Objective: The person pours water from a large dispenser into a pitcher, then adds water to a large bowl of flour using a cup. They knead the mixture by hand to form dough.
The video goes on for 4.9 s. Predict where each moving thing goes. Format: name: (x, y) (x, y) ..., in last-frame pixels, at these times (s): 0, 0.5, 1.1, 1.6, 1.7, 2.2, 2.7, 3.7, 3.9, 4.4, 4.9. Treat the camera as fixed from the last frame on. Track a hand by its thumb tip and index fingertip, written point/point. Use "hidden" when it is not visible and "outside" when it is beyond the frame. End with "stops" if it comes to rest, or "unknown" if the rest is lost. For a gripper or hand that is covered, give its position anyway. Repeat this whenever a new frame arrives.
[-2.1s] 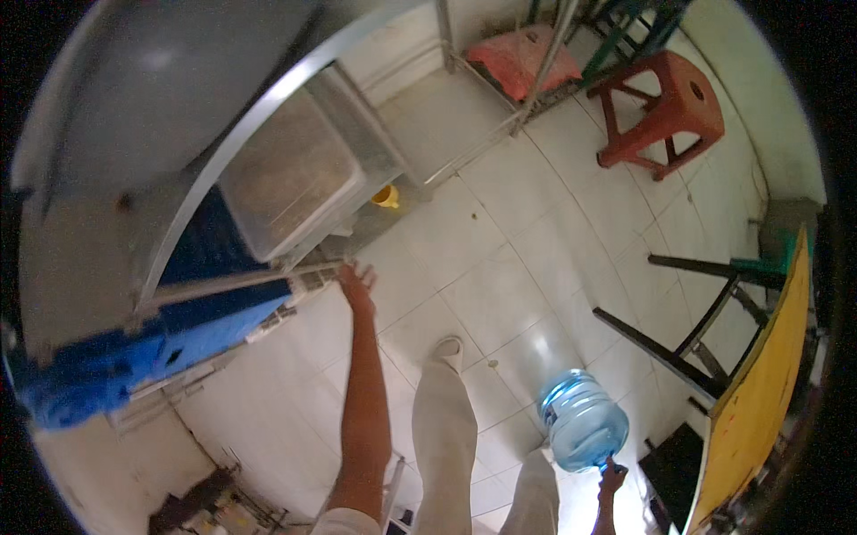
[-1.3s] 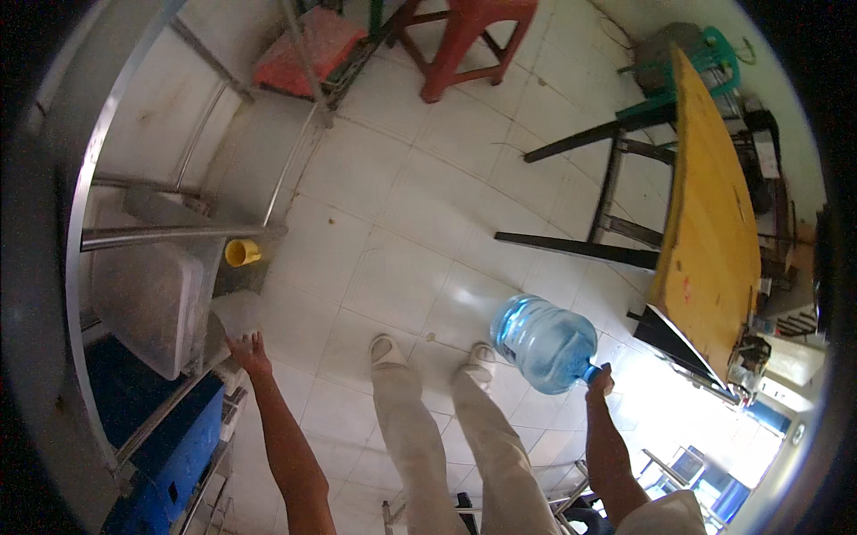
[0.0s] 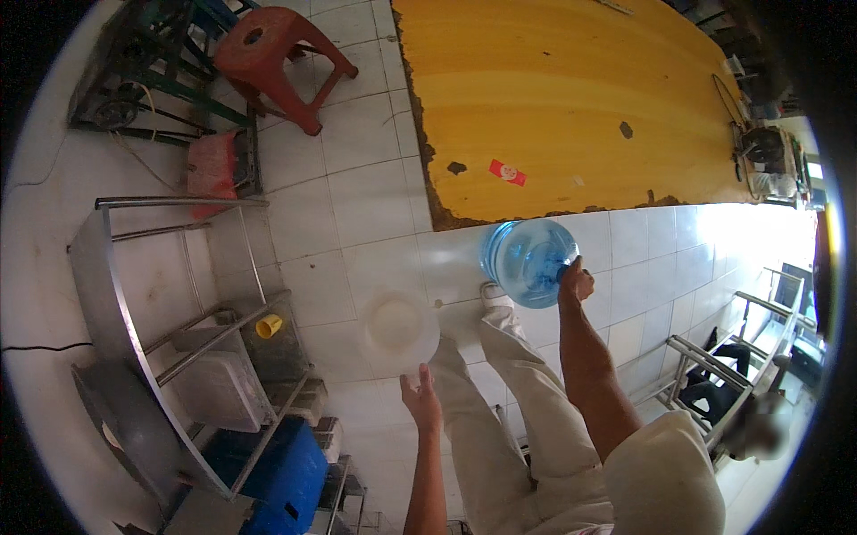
blue jug cap: hidden hidden (568, 273) (574, 275) (572, 275) (572, 275) (573, 275) (573, 274) (571, 274) (615, 267) (604, 98)
clear plastic pitcher: (398, 332) (398, 328) (373, 323) (371, 319) (374, 319) (378, 326) (375, 326) (382, 329) (390, 326) (386, 334) (430, 334)
left hand: (422, 367)/(412, 364) (407, 370)/(402, 366) (380, 371)/(375, 360) (383, 366)/(375, 355) (384, 366)/(375, 354) (385, 373)/(375, 361) (381, 370)/(374, 360) (389, 374)/(382, 364) (394, 373)/(389, 364) (379, 375)/(375, 375) (424, 363)/(420, 366)
right hand: (577, 256)/(577, 272) (585, 253)/(592, 268) (586, 257)/(595, 269) (592, 250)/(585, 272) (592, 251)/(587, 274) (591, 261)/(589, 275) (596, 262)/(593, 275) (595, 264)/(592, 275) (595, 260)/(592, 274) (634, 250)/(618, 258) (660, 204)/(671, 194)

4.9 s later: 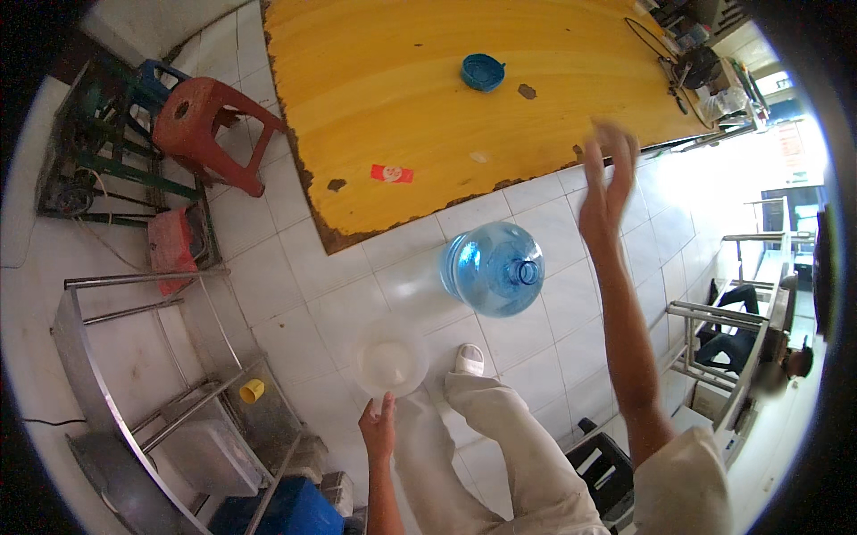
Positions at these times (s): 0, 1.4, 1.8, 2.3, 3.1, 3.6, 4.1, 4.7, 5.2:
large blue water jug: (493, 269) (457, 275) (432, 272) (409, 273) (404, 265) (403, 260) (405, 254) (407, 255) (413, 259)
clear plastic pitcher: (390, 365) (337, 280) (337, 292) (317, 328) (307, 352) (311, 350) stops
left hand: (387, 396)/(388, 400) (326, 286)/(328, 299) (335, 313)/(339, 318) (333, 348)/(336, 345) (344, 354)/(341, 360) (344, 350)/(344, 357) stops
right hand: (573, 155)/(585, 140) (443, 278)/(447, 263) (383, 287)/(378, 271) (344, 321)/(333, 299) (347, 333)/(335, 311) (350, 332)/(340, 312) (350, 321)/(341, 299) (351, 320)/(343, 301) (351, 323)/(351, 312)

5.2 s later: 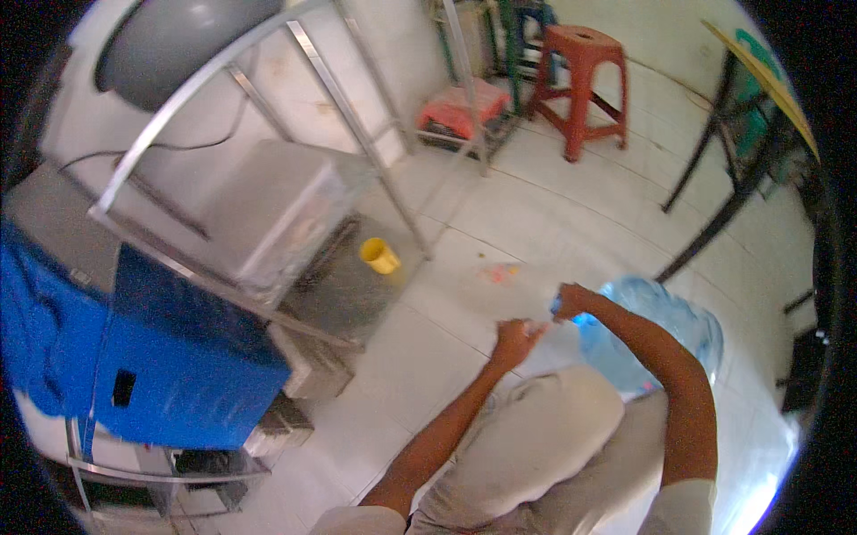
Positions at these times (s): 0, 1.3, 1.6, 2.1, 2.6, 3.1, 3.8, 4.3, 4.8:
large blue water jug: (649, 333) (653, 339) (654, 340) (655, 345) (659, 346) (662, 351) stops
clear plastic pitcher: (516, 289) (522, 290) (523, 289) (523, 291) (537, 291) (540, 289) (549, 290) stops
right hand: (556, 322)/(564, 314) (555, 324)/(562, 313) (556, 325)/(561, 314) (560, 331)/(561, 290) (567, 332)/(564, 293) (573, 334)/(569, 294) (576, 333)/(573, 293) stops

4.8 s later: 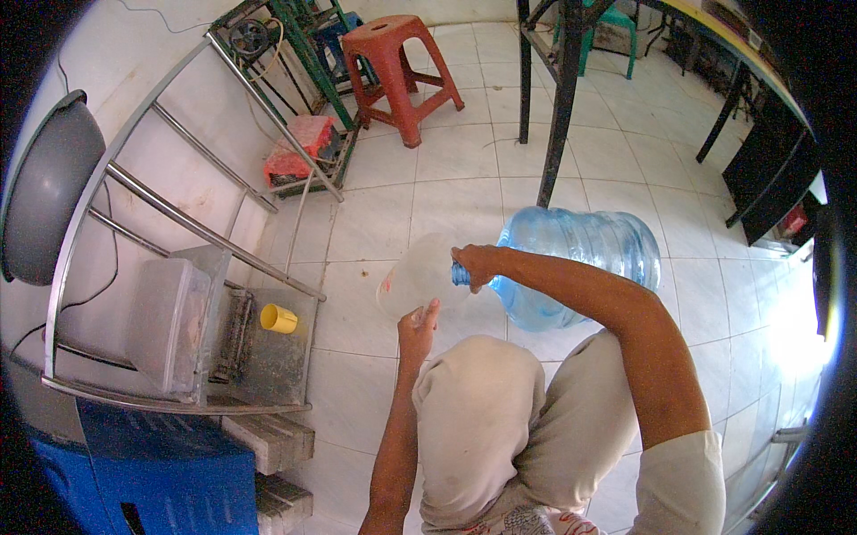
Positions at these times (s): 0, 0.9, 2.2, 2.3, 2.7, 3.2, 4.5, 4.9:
large blue water jug: (576, 265) (576, 265) (571, 266) (571, 267) (570, 266) (570, 266) (594, 270) (596, 265)
clear plastic pitcher: (424, 276) (423, 275) (415, 277) (415, 278) (412, 279) (412, 279) (448, 277) (449, 270)
right hand: (477, 294)/(458, 260) (476, 294)/(456, 260) (473, 299)/(452, 263) (473, 299)/(453, 263) (472, 301)/(454, 267) (473, 301)/(454, 268) (497, 295)/(479, 260) (499, 291)/(480, 254)

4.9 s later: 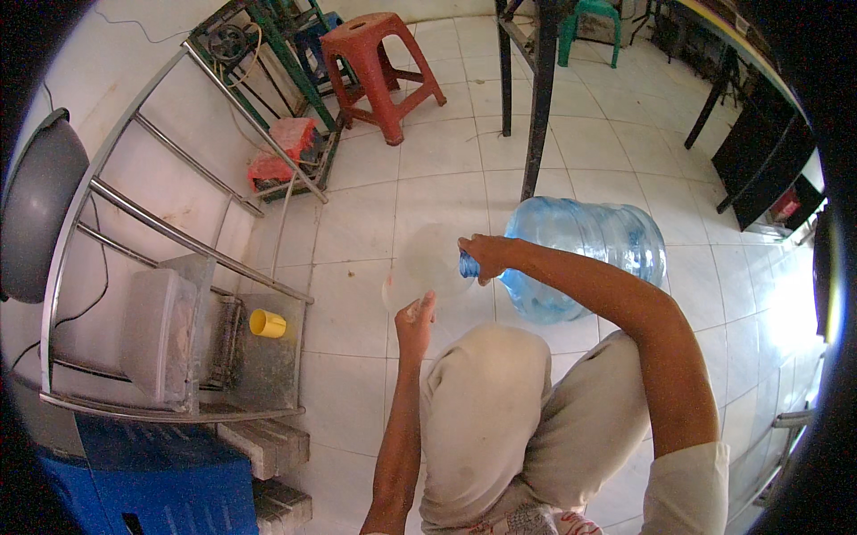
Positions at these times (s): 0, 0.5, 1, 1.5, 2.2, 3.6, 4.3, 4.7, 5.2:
large blue water jug: (583, 255) (583, 256) (583, 255) (583, 253) (617, 241) (678, 247) stops
clear plastic pitcher: (431, 267) (433, 267) (432, 266) (435, 259) (502, 206) (459, 235) (626, 360) (658, 298) (710, 258)
left hand: (431, 294)/(428, 319) (431, 293)/(429, 319) (432, 293)/(427, 319) (430, 286)/(426, 311) (481, 227)/(464, 256) (379, 249)/(351, 252) (547, 458)/(477, 433) (668, 379)/(533, 348) (742, 294)/(665, 295)
right hand: (485, 286)/(464, 250) (486, 285)/(465, 251) (486, 284)/(466, 252) (485, 282)/(469, 248) (568, 225)/(565, 192) outside (751, 157)/(751, 168) (725, 161)/(727, 188) (724, 177)/(725, 198)

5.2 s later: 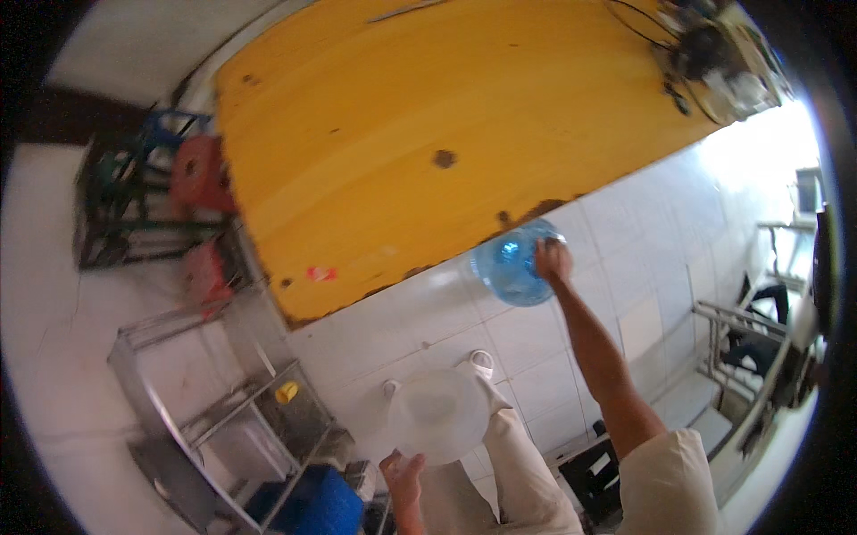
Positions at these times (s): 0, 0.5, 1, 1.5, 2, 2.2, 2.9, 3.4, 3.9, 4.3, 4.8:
clear plastic pitcher: (439, 415) (424, 394) (389, 417) (377, 407) (388, 396) (404, 410) (306, 444) (377, 151) (406, 119) (289, 195) hidden
small yellow cup: (287, 392) (287, 392) (287, 392) (287, 392) (285, 392) (283, 393) (235, 386) (288, 174) (305, 167) (305, 167) hidden
left hand: (416, 456)/(402, 450) (419, 438)/(425, 440) (384, 467)/(382, 459) (328, 424)/(335, 424) (291, 387)/(298, 383) (302, 390)/(296, 386) (246, 403)/(259, 408) (299, 208)/(310, 215) (285, 271)/(288, 271) (231, 480)/(238, 478) (221, 519)/(216, 519)
right hand: (541, 239)/(546, 247) (514, 354)/(512, 355) (412, 453)/(411, 454) (381, 455)/(379, 446) (375, 428)/(386, 429) (393, 447)/(395, 440) (317, 497)/(354, 505) (434, 165)/(452, 208) (493, 128)/(488, 147) (198, 131)/(221, 121) (171, 505)/(167, 497)

